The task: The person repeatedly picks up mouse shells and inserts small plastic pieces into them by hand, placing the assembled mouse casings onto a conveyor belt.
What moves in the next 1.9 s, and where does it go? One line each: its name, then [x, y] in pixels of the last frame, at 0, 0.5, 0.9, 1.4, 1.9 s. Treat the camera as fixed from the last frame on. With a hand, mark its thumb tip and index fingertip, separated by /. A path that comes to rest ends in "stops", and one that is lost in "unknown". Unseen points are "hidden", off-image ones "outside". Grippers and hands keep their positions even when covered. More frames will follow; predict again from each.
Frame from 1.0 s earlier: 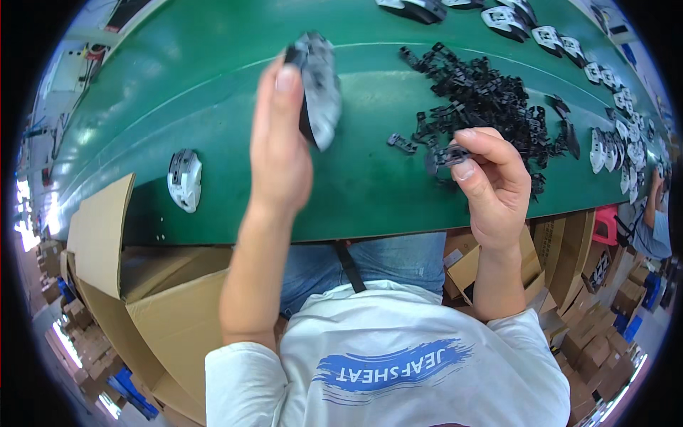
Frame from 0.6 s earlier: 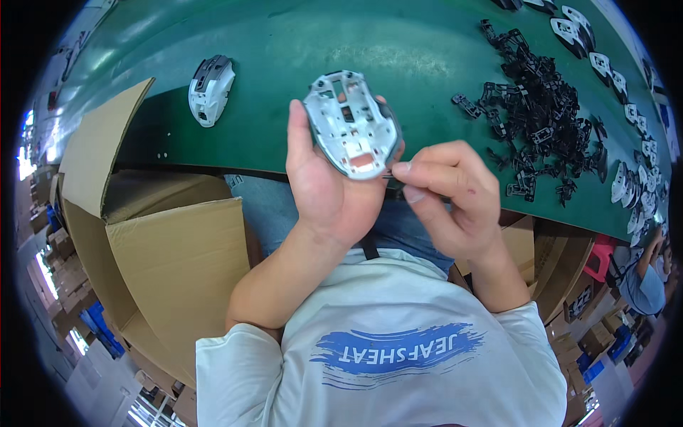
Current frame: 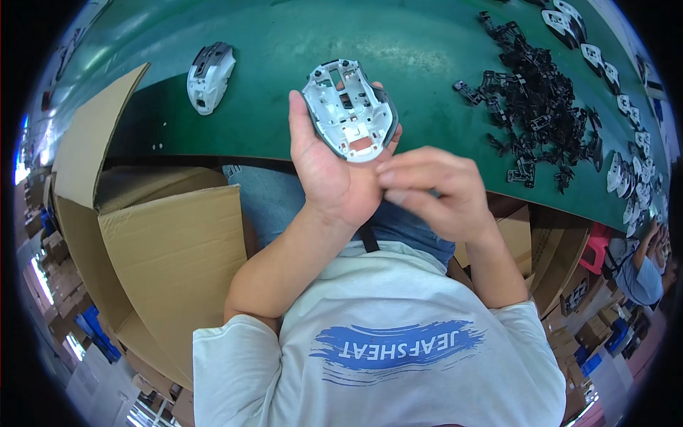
white and black mouse shell: [350, 110] [350, 114] [362, 108] [348, 118] [374, 124]
small black plastic piece: hidden hidden [384, 185] [385, 183] [424, 206]
left hand: [292, 99]/[345, 71] [294, 101]/[350, 73] [307, 96]/[366, 72] [272, 111]/[337, 71] [282, 117]/[360, 75]
right hand: [391, 191]/[389, 171] [391, 197]/[387, 189] [392, 173]/[388, 168] [394, 180]/[391, 169] [426, 198]/[428, 183]

